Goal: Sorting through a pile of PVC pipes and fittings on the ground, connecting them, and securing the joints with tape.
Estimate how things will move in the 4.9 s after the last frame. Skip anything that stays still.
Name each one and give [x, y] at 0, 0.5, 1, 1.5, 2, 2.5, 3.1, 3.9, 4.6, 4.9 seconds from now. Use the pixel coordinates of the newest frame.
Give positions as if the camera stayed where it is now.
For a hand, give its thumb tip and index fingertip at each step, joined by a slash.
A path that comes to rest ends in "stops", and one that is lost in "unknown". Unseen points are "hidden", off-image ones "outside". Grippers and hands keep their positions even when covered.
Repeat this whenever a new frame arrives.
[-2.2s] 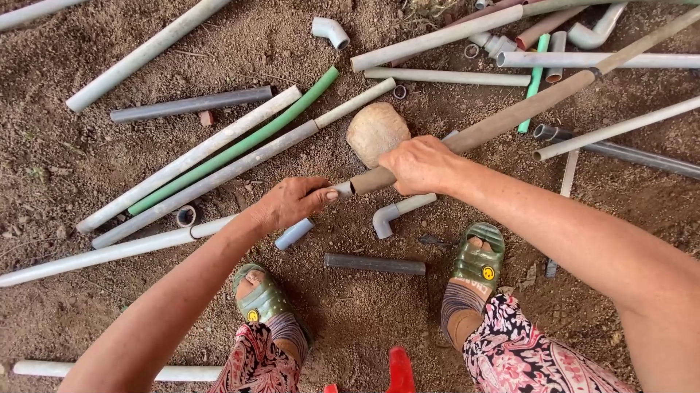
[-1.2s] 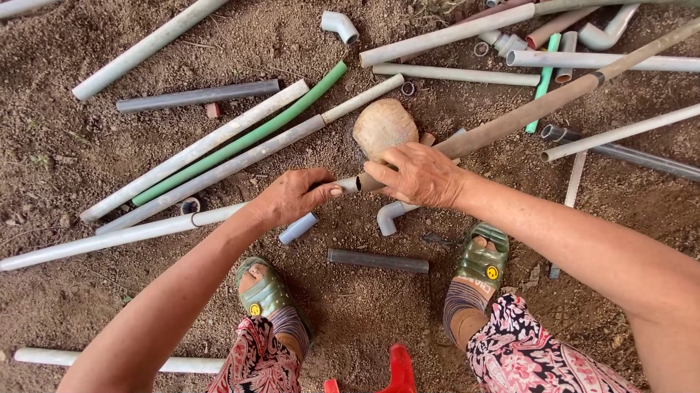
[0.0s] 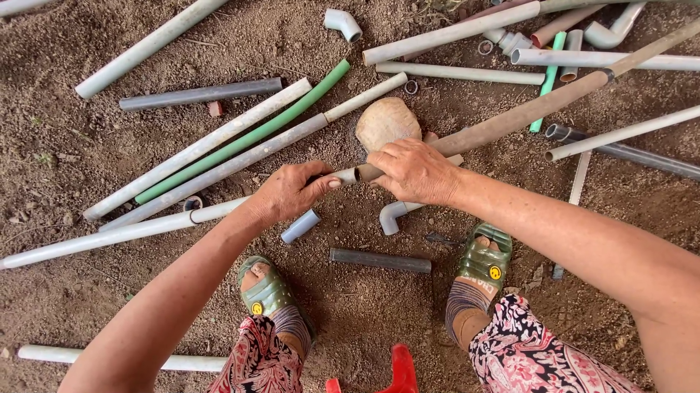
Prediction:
long light grey pipe: [192, 217] [192, 216] [192, 217] [196, 215] [191, 207] [215, 196] [200, 179] [209, 174] [178, 196] [176, 196]
long brown pipe with taped joint: [525, 112] [524, 112] [524, 111] [521, 113] [520, 103] [514, 94] [514, 68] [511, 77] stops
left hand: [337, 183]/[335, 179] [336, 182]/[333, 178] [337, 184]/[333, 180] [338, 182]/[334, 179] [344, 174]/[334, 166] [295, 184]/[290, 180] [291, 154]/[281, 148] [291, 160]/[285, 146] [228, 191]/[216, 178] [225, 193]/[217, 180]
right hand: [376, 180]/[365, 158] [374, 179]/[364, 155] [376, 175]/[366, 153] [370, 180]/[356, 155] [366, 168]/[356, 150] [430, 150]/[418, 135] [440, 98]/[433, 102] [433, 120]/[423, 108] [450, 117]/[426, 112] [450, 113]/[428, 115]

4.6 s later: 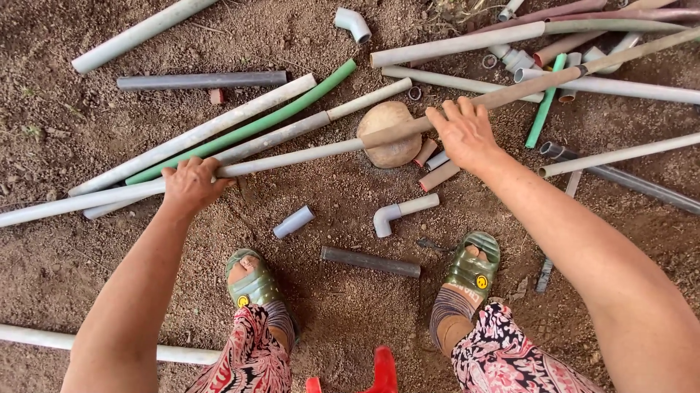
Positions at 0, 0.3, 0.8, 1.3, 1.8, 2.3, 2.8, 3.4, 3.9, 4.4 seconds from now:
long light grey pipe: [177, 182] [176, 182] [174, 172] [176, 169] [170, 180] [181, 177] [230, 160] [222, 163] [221, 163] [215, 165]
long brown pipe with taped joint: [510, 94] [511, 94] [515, 93] [510, 94] [504, 81] stops
left hand: [228, 182]/[217, 168] [225, 183]/[218, 169] [223, 170]/[214, 162] [225, 168]/[216, 156] [217, 170]/[210, 153] [234, 152]/[213, 170] [274, 163]/[268, 152] [265, 170]/[259, 147] [266, 172]/[258, 146] [255, 166]/[256, 147]
right hand: [453, 129]/[430, 122] [453, 127]/[432, 126] [446, 114]/[441, 112] [433, 121]/[436, 117] [448, 186]/[444, 159] [472, 182]/[475, 163] [426, 213]/[414, 203] [439, 198]/[428, 197] [445, 201]/[432, 202] [442, 206]/[432, 203]

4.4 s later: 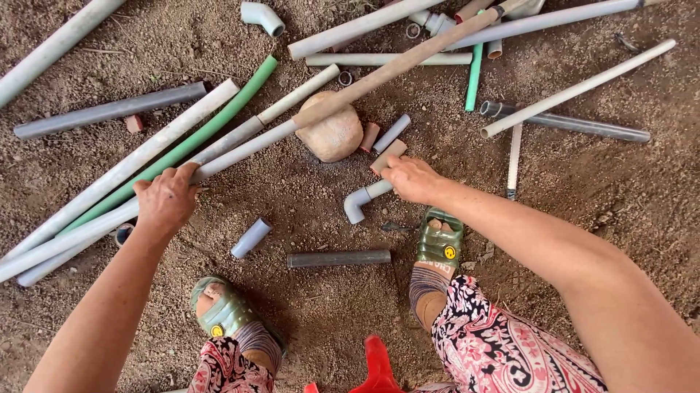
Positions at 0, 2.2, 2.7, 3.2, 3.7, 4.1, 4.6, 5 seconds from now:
long light grey pipe: [152, 198] [60, 231] [7, 245] [22, 280] [61, 238] [81, 231] [23, 256] outside
long brown pipe with taped joint: [431, 47] [431, 47] [388, 96] [349, 139] [315, 143] [322, 149] [310, 157] [294, 152]
left hand: [197, 189]/[194, 169] [126, 216]/[111, 210] [76, 230]/[64, 225] [203, 235]/[189, 195] [162, 213]/[156, 197] [199, 212]/[181, 191] [197, 218]/[179, 206] [169, 209]/[145, 206]

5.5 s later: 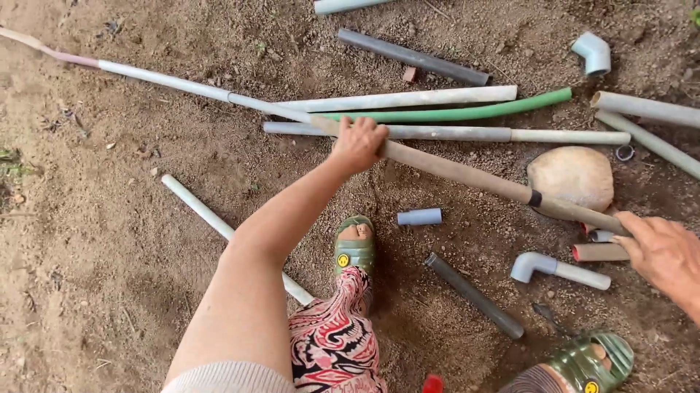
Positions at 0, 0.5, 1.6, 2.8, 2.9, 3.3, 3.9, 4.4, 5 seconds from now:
long light grey pipe: [230, 97] [220, 94] [226, 98] [229, 111] [228, 110] [267, 114] [476, 151] [478, 151] [509, 161]
long brown pipe with taped joint: [465, 175] [435, 168] [477, 174] hidden hidden [614, 241] outside outside outside
left hand: [379, 152]/[384, 136] [376, 152]/[380, 144] [324, 125]/[324, 123] [212, 96]/[220, 112] [212, 96]/[221, 110] [267, 101]/[273, 111] [483, 145]/[466, 153] [475, 148]/[478, 150] [493, 168]/[491, 173]
right hand: [617, 240]/[617, 220] [587, 240]/[582, 212] [657, 237]/[651, 217] unknown

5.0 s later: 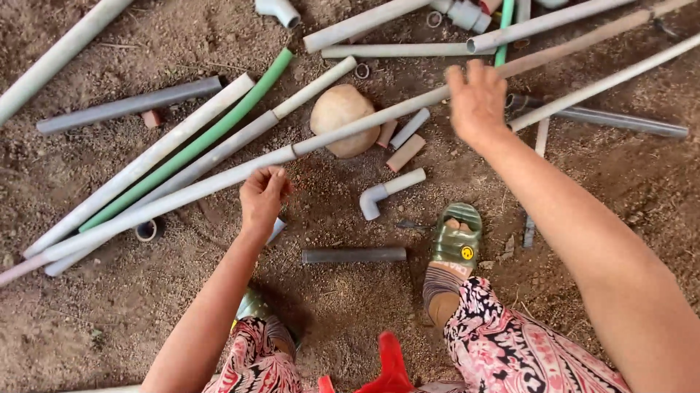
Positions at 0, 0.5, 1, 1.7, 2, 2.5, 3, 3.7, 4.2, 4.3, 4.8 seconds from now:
long brown pipe with taped joint: [602, 34] [561, 48] [456, 94] [567, 52] stops
black tape roll: [145, 229] [145, 229] [145, 229] [206, 211] [265, 191] [328, 161] [298, 162] [299, 179] [301, 183] [298, 181] [304, 187]
left hand: [282, 171]/[283, 176] [272, 179]/[269, 153] [187, 200]/[189, 210] [201, 227]/[209, 223] [258, 211]/[263, 202] [324, 182]/[326, 162] [306, 184]/[301, 177] [308, 198]/[302, 191] [311, 200]/[304, 193] [311, 198]/[304, 191] [316, 202]/[309, 197]
right hand: [453, 71]/[470, 65] [405, 124]/[392, 118] [393, 124]/[405, 129] [331, 174]/[313, 156] [300, 199]/[264, 166] [329, 156]/[326, 163] [326, 155]/[316, 142] [324, 179]/[305, 165] [321, 175]/[309, 167] [320, 178]/[310, 172] [324, 181]/[315, 183]

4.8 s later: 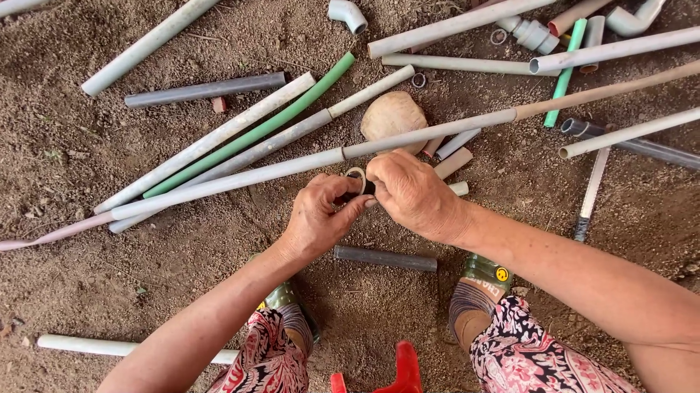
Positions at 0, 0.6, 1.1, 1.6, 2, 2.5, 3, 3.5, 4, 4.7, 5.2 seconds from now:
long light grey pipe: [342, 154] [342, 154] [342, 154] [342, 154] [342, 154] [342, 154] [342, 154] [342, 154] [342, 154] [337, 170] [336, 171]
long brown pipe with taped joint: [637, 84] [637, 84] [637, 84] [637, 84] [637, 84] [637, 84] [637, 84] [637, 84] [637, 84] [605, 110] [605, 111]
black tape roll: [359, 182] [365, 181] [368, 180] [366, 179] [364, 177] [369, 186] [377, 220] [351, 213] [329, 207] [331, 195] [335, 191]
left hand: [368, 197]/[361, 192] [377, 202]/[368, 191] [371, 199]/[369, 193] [377, 197]/[372, 191] [372, 197]/[366, 190] [370, 205]/[368, 200] [379, 241]/[373, 234] [363, 218]/[365, 209] [332, 196]/[341, 198] [331, 177]/[335, 184] [338, 176]/[343, 183]
right hand: [377, 179]/[369, 180] [385, 171]/[372, 187] [393, 169]/[387, 167] [383, 173]/[382, 182] [389, 167]/[390, 162] [388, 173]/[385, 169] [390, 188]/[393, 177] [370, 209]/[374, 202] [347, 156]/[346, 157] [342, 173]/[333, 152] [341, 175]/[330, 163]

